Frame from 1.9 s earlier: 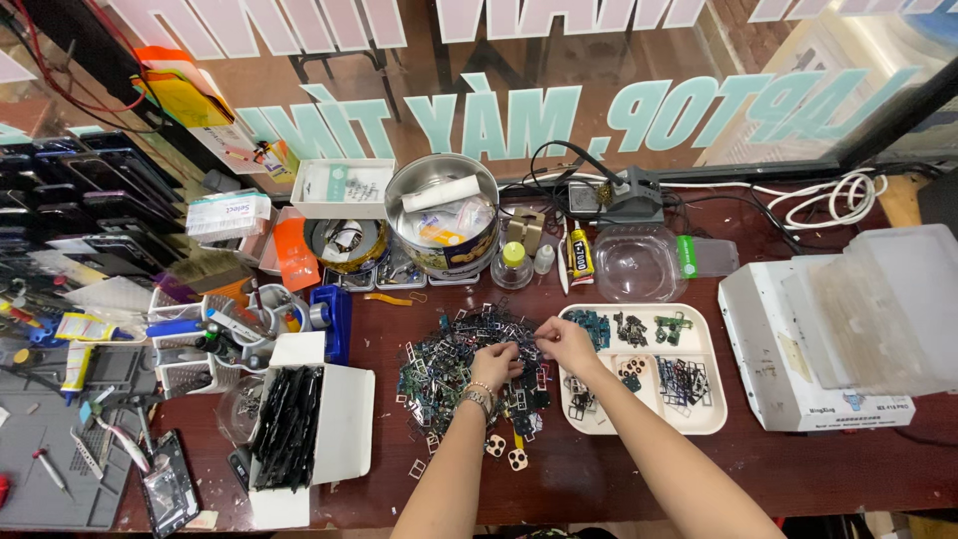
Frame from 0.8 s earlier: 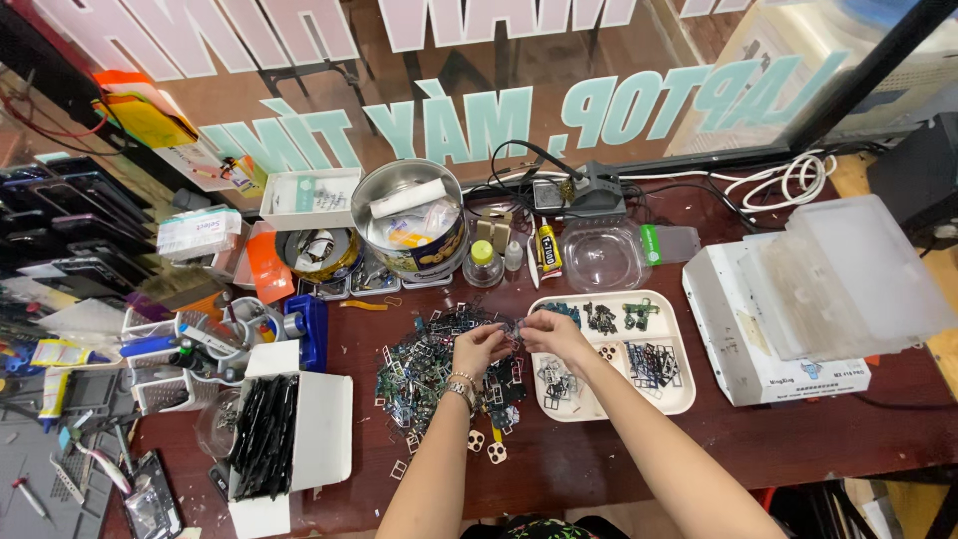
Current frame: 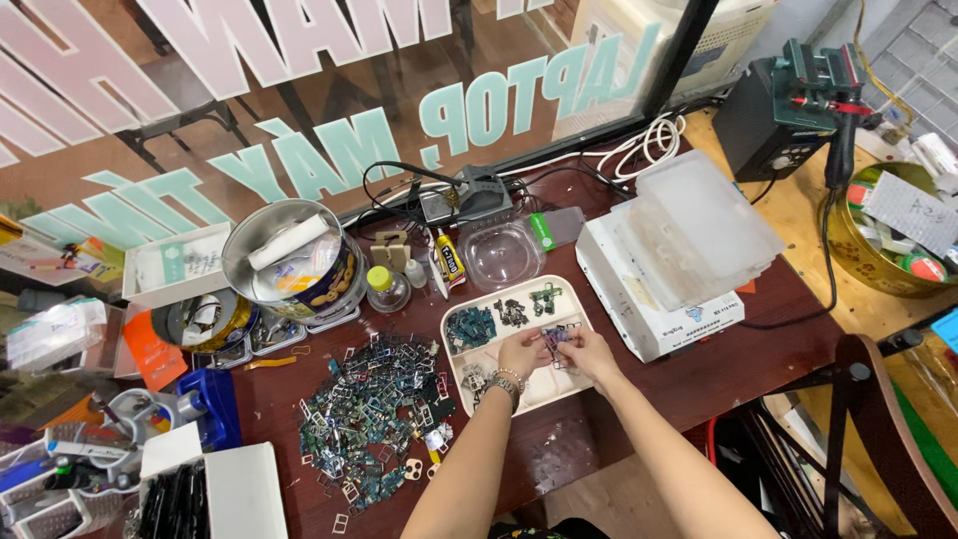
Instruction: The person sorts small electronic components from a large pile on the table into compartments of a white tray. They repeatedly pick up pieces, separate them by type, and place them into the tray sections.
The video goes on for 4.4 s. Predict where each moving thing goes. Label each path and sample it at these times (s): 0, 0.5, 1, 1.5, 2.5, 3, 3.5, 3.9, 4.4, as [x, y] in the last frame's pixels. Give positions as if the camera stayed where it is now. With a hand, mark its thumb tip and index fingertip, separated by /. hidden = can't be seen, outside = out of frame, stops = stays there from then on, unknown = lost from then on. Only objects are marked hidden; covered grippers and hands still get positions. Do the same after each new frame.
left hand: [542, 341]/[542, 332] [498, 339]/[503, 335] [411, 359]/[410, 355] [382, 388]/[375, 374] [384, 388]/[382, 384] [380, 367]/[375, 365] [381, 353]/[386, 345] [401, 346]/[402, 349] [403, 347]/[404, 350]
right hand: [558, 346]/[559, 342] [507, 346]/[505, 334] [435, 364]/[434, 351] [404, 388]/[391, 364] [409, 383]/[409, 373] [412, 369]/[418, 360] [408, 353]/[413, 350] stops

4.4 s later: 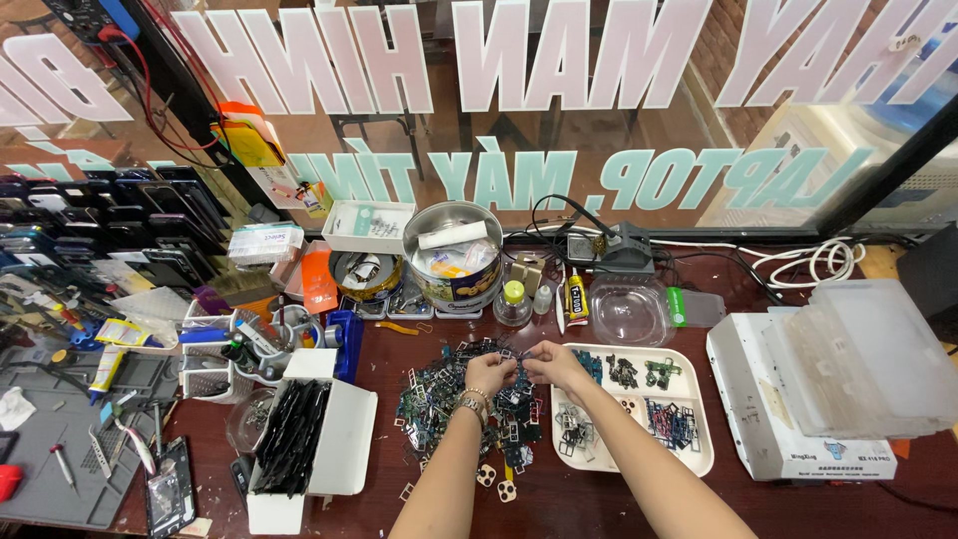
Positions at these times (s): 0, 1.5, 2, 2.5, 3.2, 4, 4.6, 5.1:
small teal circuit board: [519, 359] [546, 370] [572, 363] hidden hidden hidden hidden hidden
small dark SIM card tray: hidden [535, 373] [523, 378] [573, 381] [647, 406] hidden hidden hidden
left hand: [515, 360]/[514, 363] [531, 372]/[530, 370] [519, 378]/[521, 379] [570, 382]/[570, 387] [622, 418]/[625, 410] [455, 401]/[454, 398] [432, 396]/[432, 394] [464, 389]/[467, 390]
right hand: [526, 362]/[528, 360] [548, 368]/[548, 366] [582, 360]/[576, 352] [586, 385]/[584, 369] [656, 409]/[654, 395] [504, 410]/[502, 398] [486, 410]/[489, 397] [480, 389]/[481, 385]

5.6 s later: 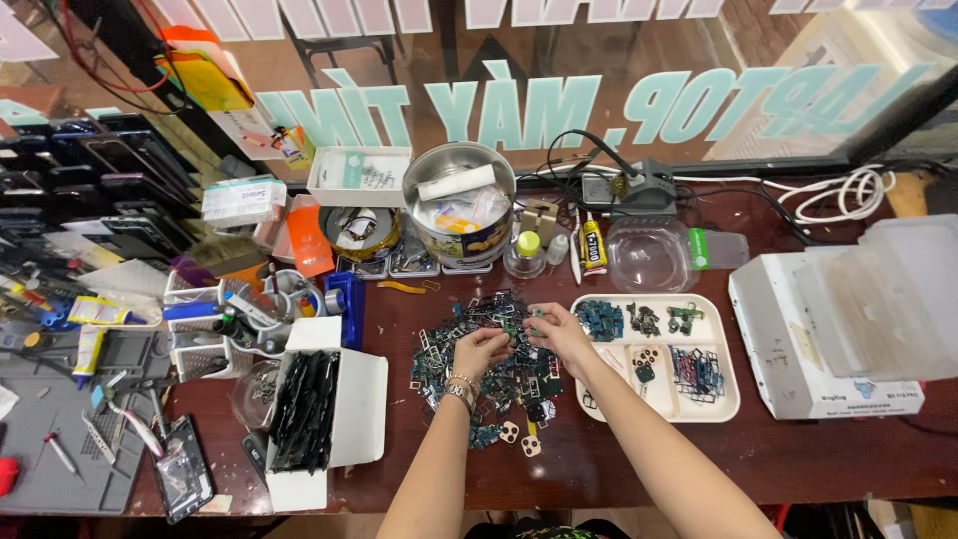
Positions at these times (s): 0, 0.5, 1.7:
small green circuit board: [519, 329] [586, 330] [626, 311]
left hand: [504, 335]/[504, 333] [577, 339]/[576, 332] [619, 322]/[624, 313]
right hand: [533, 319]/[530, 311] [591, 335]/[592, 335] [635, 313]/[633, 304]

